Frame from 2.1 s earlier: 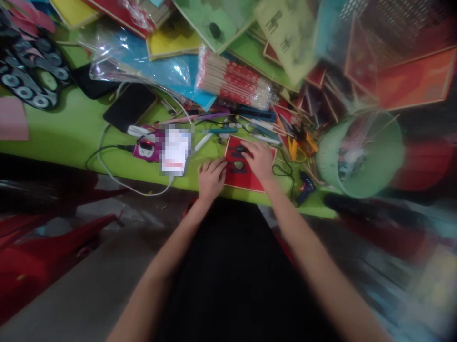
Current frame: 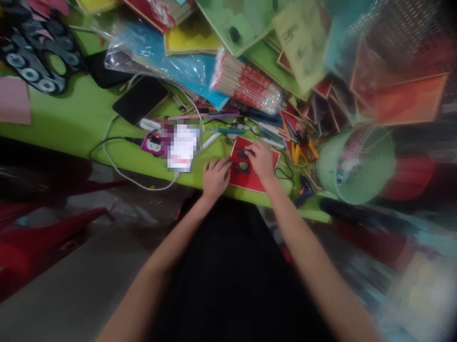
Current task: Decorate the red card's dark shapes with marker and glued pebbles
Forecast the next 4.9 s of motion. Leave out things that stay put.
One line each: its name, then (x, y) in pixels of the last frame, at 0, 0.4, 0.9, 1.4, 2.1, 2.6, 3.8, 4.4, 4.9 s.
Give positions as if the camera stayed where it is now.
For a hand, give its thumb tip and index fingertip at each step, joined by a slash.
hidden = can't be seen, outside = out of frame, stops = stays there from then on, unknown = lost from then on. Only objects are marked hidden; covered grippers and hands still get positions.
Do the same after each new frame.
blue hot glue gun: (306, 190) (306, 190) (306, 190) (306, 190) (306, 190) (306, 190) hidden (313, 199) (297, 193)
dark gray pebble: hidden hidden hidden (266, 156) (270, 153) (272, 166) (266, 173) (268, 173) (262, 172)
left hand: (229, 169)/(234, 163) (229, 169)/(234, 163) (229, 169)/(234, 163) (229, 169)/(234, 162) (228, 168)/(233, 162) (270, 171)/(271, 164) (269, 178)/(265, 168) (271, 180)/(269, 168) (267, 178)/(265, 166)
right hand: (246, 150)/(243, 151) (248, 151)/(245, 148) (247, 150)/(244, 151) (264, 157)/(263, 151) (269, 152)/(267, 151) (276, 167)/(273, 163) unknown

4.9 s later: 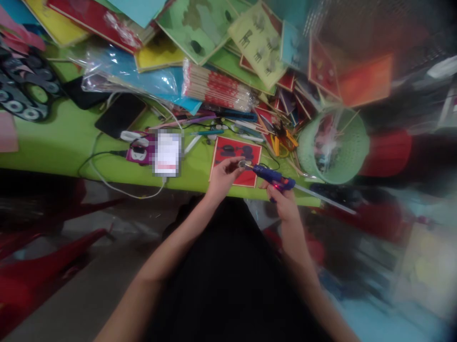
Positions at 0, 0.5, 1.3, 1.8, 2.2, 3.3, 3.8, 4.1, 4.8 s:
blue hot glue gun: (273, 178) (267, 175) (268, 177) (269, 178) (270, 177) (274, 180) (282, 179) (296, 178) (289, 181)
dark gray pebble: (241, 164) (238, 163) (241, 165) (241, 166) (243, 168) (247, 168) (248, 166) (246, 166) (251, 169)
left hand: (246, 169)/(244, 158) (244, 169)/(241, 158) (246, 170)/(243, 160) (246, 171)/(244, 161) (247, 172)/(246, 162) (252, 173)/(249, 163) (252, 173)/(248, 162) (249, 171)/(246, 161) (253, 173)/(251, 164)
right hand: (267, 184)/(264, 188) (259, 183)/(260, 186) (260, 184)/(262, 188) (261, 185)/(262, 189) (263, 186)/(263, 188) (267, 189)/(268, 192) (277, 187)/(274, 191) (290, 180)/(288, 184) (295, 183)/(297, 186)

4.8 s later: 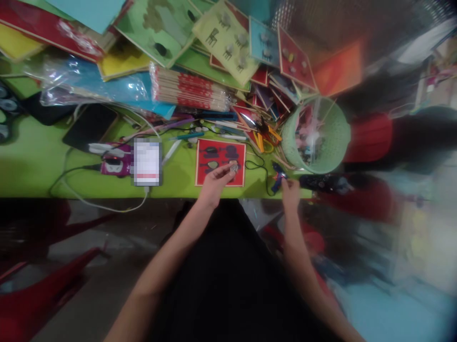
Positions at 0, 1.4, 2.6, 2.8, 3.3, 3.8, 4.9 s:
dark gray pebble: (234, 168) (241, 171) (236, 167) (235, 165) (234, 149) (233, 150) (230, 152)
left hand: (236, 172)/(234, 164) (239, 174)/(237, 171) (232, 168)/(230, 171) (228, 166)/(228, 167) (190, 169)/(189, 164) (193, 169)/(192, 164) (195, 168)/(191, 164)
right hand: (283, 177)/(285, 180) (240, 174)/(241, 170) (233, 170)/(233, 166) (231, 165)/(234, 162) (233, 150)/(235, 148) (233, 151)/(234, 149) (235, 157)/(229, 148)

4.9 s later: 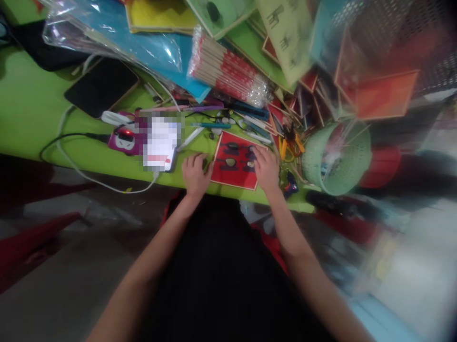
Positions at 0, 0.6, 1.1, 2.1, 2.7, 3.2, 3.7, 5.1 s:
pale beige pebble: (251, 164) (251, 164) (251, 164) hidden hidden (251, 164) (259, 163) (260, 183)
left hand: (211, 161)/(207, 156) (211, 161)/(208, 156) (211, 162)/(208, 155) (209, 160)/(207, 153) (209, 160)/(207, 154) (209, 160)/(207, 154) (213, 162)/(213, 155) (263, 186)/(259, 176)
right hand: (256, 160)/(252, 148) (253, 162)/(250, 148) (251, 162)/(249, 148) (250, 162)/(249, 148) (251, 163)/(249, 148) (253, 169)/(252, 161) (259, 162)/(256, 164) unknown

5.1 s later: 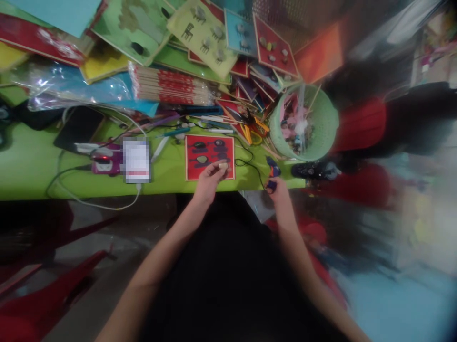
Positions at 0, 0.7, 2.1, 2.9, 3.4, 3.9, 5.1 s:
blue hot glue gun: hidden (246, 173) (234, 174) stops
pale beige pebble: (223, 166) (216, 167) stops

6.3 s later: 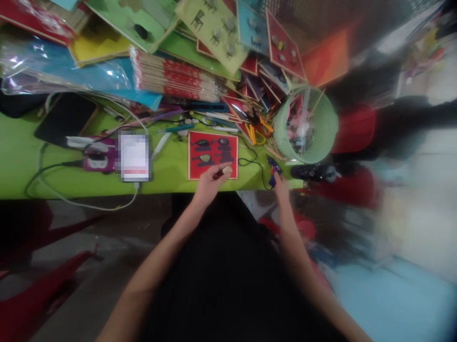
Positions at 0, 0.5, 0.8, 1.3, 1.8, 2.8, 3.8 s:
pale beige pebble: (227, 170) (241, 176) (239, 176) (236, 174) (235, 174) (226, 155) (225, 155)
left hand: (230, 174)/(230, 165) (237, 181)/(244, 174) (236, 180)/(244, 172) (232, 174)/(235, 170) (232, 174)/(231, 174) (184, 167)/(183, 161) (183, 167)/(183, 160)
right hand: (276, 170)/(275, 177) (242, 173)/(243, 181) (238, 176)/(237, 177) (239, 173)/(241, 175) (235, 175)/(238, 173) (226, 156)/(226, 157) (225, 155)/(225, 157)

